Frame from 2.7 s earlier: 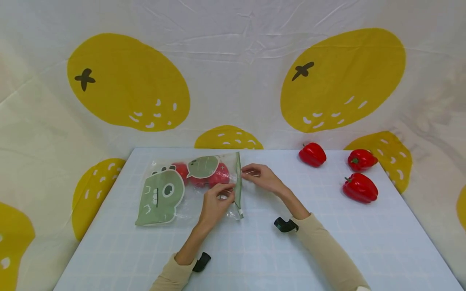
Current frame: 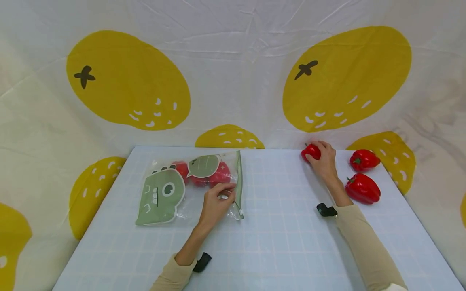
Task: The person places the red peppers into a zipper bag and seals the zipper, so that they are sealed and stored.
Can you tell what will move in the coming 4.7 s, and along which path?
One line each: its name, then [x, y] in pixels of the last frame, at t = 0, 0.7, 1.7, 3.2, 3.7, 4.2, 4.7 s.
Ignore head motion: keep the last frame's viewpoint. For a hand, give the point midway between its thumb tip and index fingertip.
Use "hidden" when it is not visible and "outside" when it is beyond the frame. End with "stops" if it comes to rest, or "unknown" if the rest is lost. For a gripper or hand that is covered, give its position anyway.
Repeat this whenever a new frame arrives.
red bell pepper: [313, 153] [313, 155] [299, 159] [263, 160] [250, 161] [246, 162] [244, 166]
right hand: [310, 149] [312, 150] [302, 151] [269, 152] [256, 154] [254, 157] [250, 162]

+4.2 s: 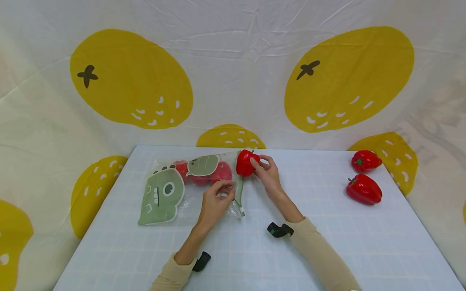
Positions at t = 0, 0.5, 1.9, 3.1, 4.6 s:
red bell pepper: [248, 162] [245, 166] [236, 170] [228, 170] [218, 172]
right hand: [255, 157] [252, 162] [242, 167] [233, 167] [233, 170]

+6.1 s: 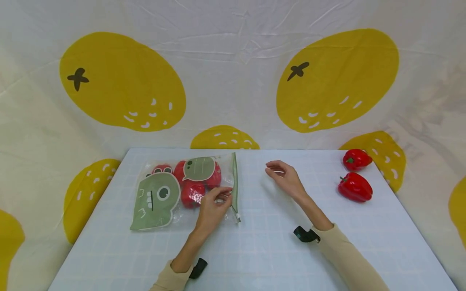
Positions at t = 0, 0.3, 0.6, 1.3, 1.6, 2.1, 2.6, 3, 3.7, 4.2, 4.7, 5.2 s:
large red bell pepper: [355, 188] [355, 188] [355, 188] [355, 188] [355, 188] [355, 188] [352, 185] [351, 186] [341, 183] [328, 180] [313, 176] [297, 173]
right hand: [267, 168] [276, 168] [286, 168] [312, 168] [325, 170] [342, 175] [348, 181] [349, 183] [342, 178] [332, 173] [318, 168] [303, 164]

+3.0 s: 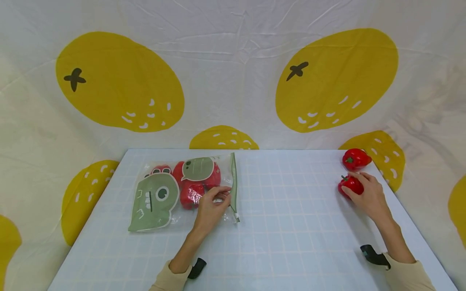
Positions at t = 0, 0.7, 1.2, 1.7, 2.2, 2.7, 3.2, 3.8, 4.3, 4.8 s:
large red bell pepper: [351, 187] [341, 183] [328, 180] [313, 177] [296, 173] [283, 170] [270, 167] [253, 168] [241, 171] [235, 176]
right hand: [349, 183] [342, 178] [332, 173] [317, 169] [302, 164] [289, 161] [276, 158] [259, 159] [247, 161] [239, 166]

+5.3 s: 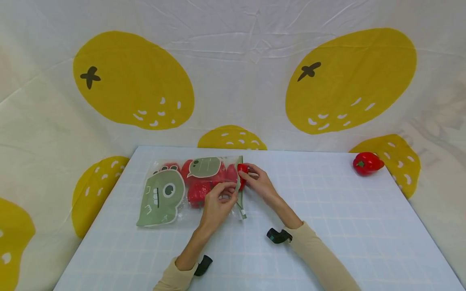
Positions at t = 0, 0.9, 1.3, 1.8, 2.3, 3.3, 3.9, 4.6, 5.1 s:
large red bell pepper: [237, 176] [234, 175] [231, 174] [228, 175] [226, 175] [222, 177] [218, 186] [215, 189] [215, 189]
right hand: [241, 169] [237, 171] [238, 168] [236, 170] [233, 171] [229, 171] [229, 179] [233, 179] [245, 175]

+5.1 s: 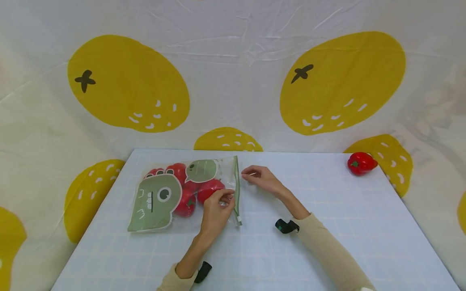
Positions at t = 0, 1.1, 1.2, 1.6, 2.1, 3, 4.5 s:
right hand: [241, 176] [283, 164] [287, 163] [303, 159] [325, 156] [358, 157] [366, 162]

